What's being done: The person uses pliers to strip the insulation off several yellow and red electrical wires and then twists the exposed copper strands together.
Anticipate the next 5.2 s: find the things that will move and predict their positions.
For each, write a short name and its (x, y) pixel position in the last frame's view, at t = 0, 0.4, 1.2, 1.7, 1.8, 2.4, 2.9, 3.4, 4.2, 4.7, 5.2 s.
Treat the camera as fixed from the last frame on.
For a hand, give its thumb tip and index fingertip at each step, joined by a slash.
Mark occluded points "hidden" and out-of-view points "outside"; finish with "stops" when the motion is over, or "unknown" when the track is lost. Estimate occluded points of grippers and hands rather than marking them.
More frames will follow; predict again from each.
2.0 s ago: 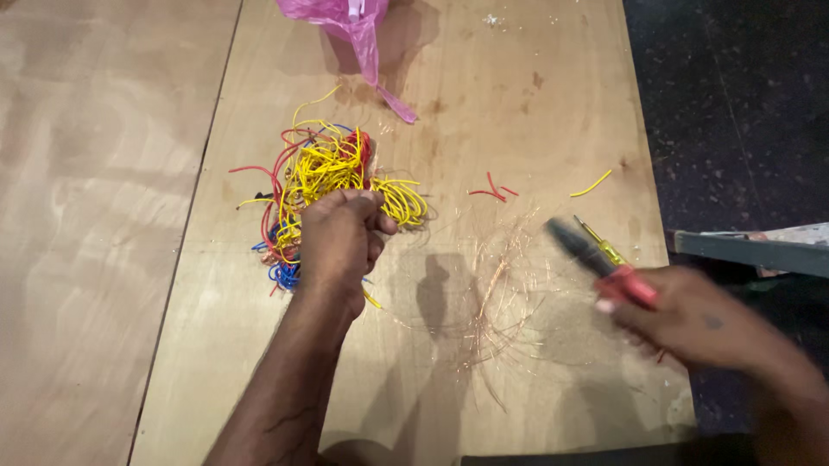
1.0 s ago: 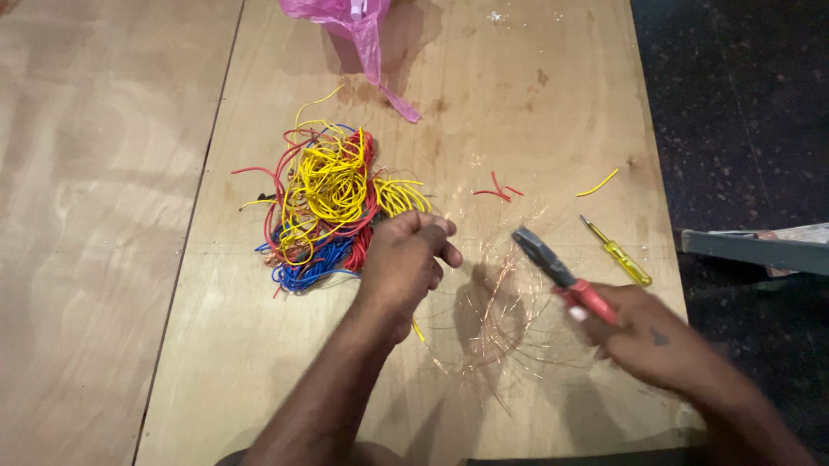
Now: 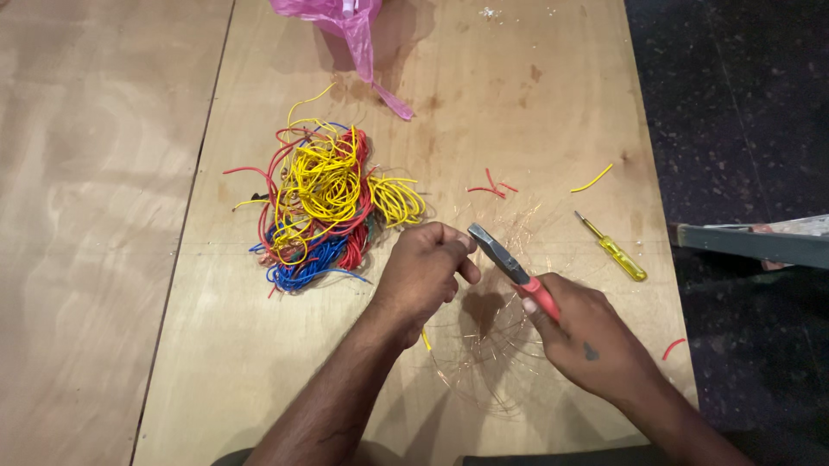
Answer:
red-handled pliers: (525, 280) (526, 273) (663, 208) (699, 215) (645, 239) (548, 276) (557, 258) (584, 233) (579, 217) (574, 229) (580, 225)
short yellow wire: (426, 339) (428, 332) (429, 406) (343, 306) (344, 300) (354, 242) (363, 244) (369, 249) hidden hidden hidden
left hand: (466, 245)/(474, 253) (471, 236)/(480, 244) (507, 314)/(512, 324) (366, 204)/(376, 215) (366, 196)/(374, 208) (375, 202)/(397, 198) (377, 201)/(398, 201) (388, 199)/(408, 200) (463, 278)/(465, 274) (492, 276)/(485, 257) (485, 282)/(483, 256)
right hand: (530, 313)/(529, 297) (522, 297)/(528, 294) (633, 231)/(621, 228) (673, 233)/(659, 233) (626, 257)/(621, 260) (546, 300)/(558, 302) (577, 279)/(571, 269) (600, 281)/(608, 208) (588, 254)/(618, 174) (573, 268)/(610, 192) (573, 263)/(611, 189)

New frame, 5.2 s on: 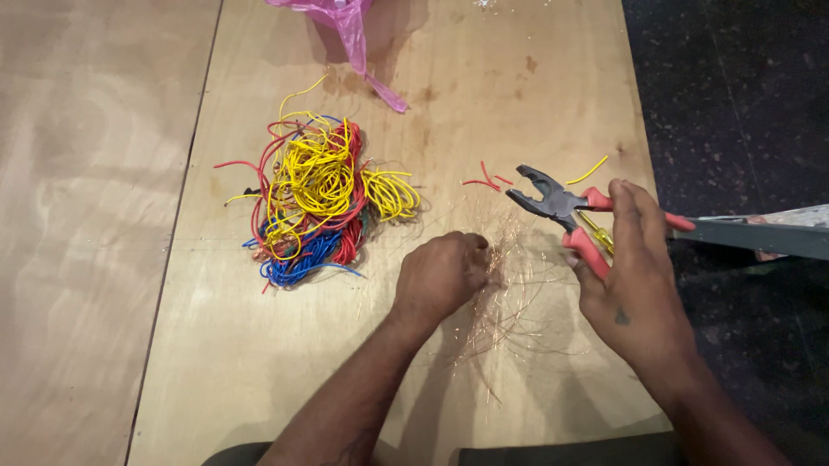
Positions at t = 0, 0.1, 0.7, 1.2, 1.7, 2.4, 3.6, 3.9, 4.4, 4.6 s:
red-handled pliers: (583, 216) (586, 216) (605, 209) (626, 209) (668, 209) (649, 219) (639, 224) (632, 226) (618, 228) (614, 235)
short yellow wire: hidden (476, 259) (476, 264) (466, 271) (420, 271) hidden (243, 364) stops
blue wire bundle: (301, 261) (301, 261) (301, 261) (301, 261) (301, 261) (301, 261) (301, 261) (327, 251) (317, 271) (301, 285)
left hand: (485, 274)/(483, 248) (483, 271)/(479, 258) (452, 269)/(476, 254) (453, 274)/(462, 268) (474, 234)/(467, 236) (441, 245)/(439, 227) (279, 267)/(274, 256) (323, 260)/(324, 254) (282, 191)/(268, 193) (280, 217)/(277, 207)
right hand: (575, 255)/(615, 180) (577, 256)/(618, 180) (586, 247)/(637, 179) (600, 243)/(651, 181) (638, 221)/(632, 216) (648, 216)/(628, 217) (635, 222)/(617, 222) (627, 225)/(610, 225) (614, 229)/(595, 230) (609, 232)/(591, 235)

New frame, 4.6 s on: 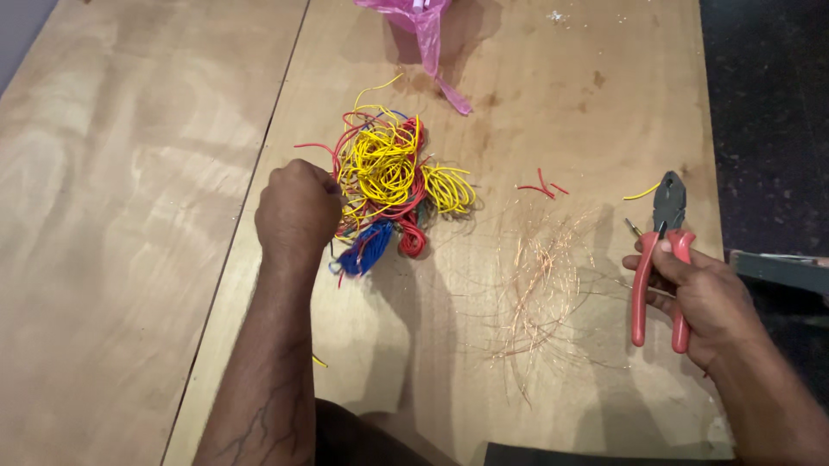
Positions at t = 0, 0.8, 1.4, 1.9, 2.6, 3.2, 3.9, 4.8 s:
red-handled pliers: (665, 247) (656, 250) (659, 249) (653, 250) (656, 248) (656, 248) (659, 248) (684, 232)
long yellow wire: hidden hidden hidden hidden hidden hidden (401, 144) (362, 75)
blue wire bundle: (364, 249) (347, 251) stops
tangle of yellow and red wires: (382, 166) (382, 166) (382, 166) (374, 147) (372, 160) (374, 147) stops
left hand: (338, 199)/(336, 190) (380, 217)/(384, 217) (415, 208)/(415, 205) (381, 192)/(382, 186) (460, 220)/(435, 207) (403, 190)/(393, 188) (407, 156)/(398, 145) (344, 105)/(344, 98)
right hand: (659, 243)/(640, 247) (650, 247)/(630, 249) (653, 245)/(632, 248) (648, 248)/(629, 250) (653, 243)/(631, 246) (654, 245)/(630, 247) (655, 244)/(633, 245) (675, 237)/(661, 229)

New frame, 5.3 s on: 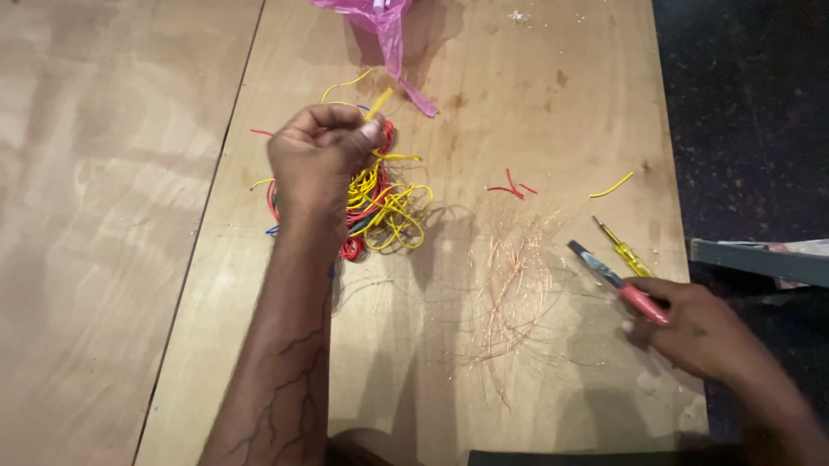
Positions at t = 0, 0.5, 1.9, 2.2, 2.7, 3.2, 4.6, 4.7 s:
red-handled pliers: (622, 287) (600, 282) (607, 292) stops
long yellow wire: (374, 111) (452, 188) (551, 197) (747, 160) (625, 173) (518, 248) (453, 310) (447, 286)
tangle of yellow and red wires: (363, 192) (363, 192) (336, 165) (326, 161) (332, 176) stops
left hand: (374, 125)/(359, 115) (449, 193)/(443, 176) (402, 212)/(406, 210) (379, 210)/(386, 204) (462, 202)/(444, 214) (423, 156)/(450, 170) (353, 132)/(394, 141) (330, 127)/(375, 133)
right hand: (619, 333)/(625, 284) (588, 330)/(610, 274) (636, 211)/(628, 203) (799, 193)/(787, 197) (659, 221)/(648, 210) (611, 253)/(570, 274) (550, 290)/(521, 293) (551, 279)/(525, 285)

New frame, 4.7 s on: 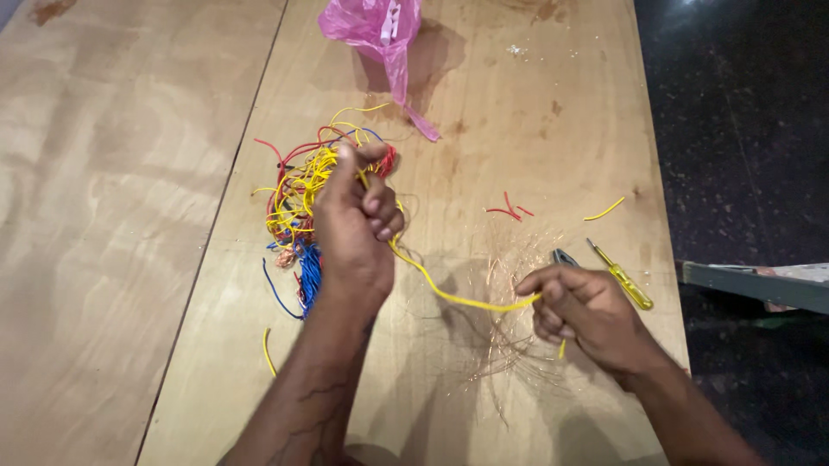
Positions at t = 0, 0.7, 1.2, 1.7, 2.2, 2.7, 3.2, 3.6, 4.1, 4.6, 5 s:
red-handled pliers: (565, 260) (565, 260) (565, 260) (600, 306) (617, 281) (673, 257) (555, 282) (558, 274) (550, 277) (539, 289) (540, 278)
long yellow wire: (447, 296) (470, 295) (554, 257) (495, 212) (482, 202) (485, 186) (517, 213) (517, 243) (530, 237) (511, 244) (512, 248)
left hand: (341, 150)/(381, 155) (361, 158)/(332, 145) (534, 255)/(544, 281) (488, 222)/(491, 236) (489, 215)/(485, 218) (477, 200)/(484, 203) (504, 220)/(516, 218) (502, 250)/(509, 247) (502, 254)/(513, 259) (505, 253)/(498, 260) (508, 255)/(498, 256)
right hand: (544, 290)/(520, 296) (574, 266)/(565, 278) (599, 243)/(589, 244) (588, 343)/(626, 316) (621, 301)/(629, 311) (648, 268)/(636, 259) (547, 302)/(531, 307) (551, 305)/(541, 280) (555, 311)/(558, 264) (530, 300)/(518, 316) (529, 303)/(525, 290)

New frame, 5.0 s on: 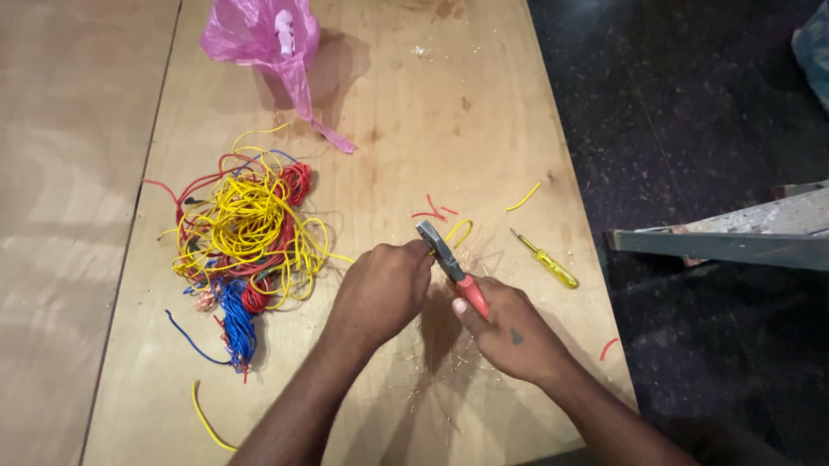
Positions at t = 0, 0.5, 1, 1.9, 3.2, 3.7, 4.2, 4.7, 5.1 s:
red-handled pliers: (461, 278) (464, 279) (471, 283) (470, 272) (463, 290) (480, 280) (474, 277) (450, 273) (454, 283)
long yellow wire: (433, 251) (437, 248) (436, 243) (353, 232) (441, 244) (453, 249) (430, 251) (410, 239) (418, 238)
left hand: (429, 260)/(420, 261) (431, 256)/(425, 256) (432, 253)/(427, 256) (429, 261)/(424, 256) (419, 258)/(432, 254) (449, 253)/(460, 282) (473, 282)/(427, 264) (421, 250)/(391, 268) (419, 247)/(400, 270)
right hand: (457, 303)/(454, 290) (457, 303)/(457, 292) (460, 301)/(452, 301) (465, 293)/(474, 276) (457, 304)/(443, 307) (457, 288)/(461, 274) (463, 302)/(481, 296) (438, 301)/(440, 310) (437, 298)/(431, 321)

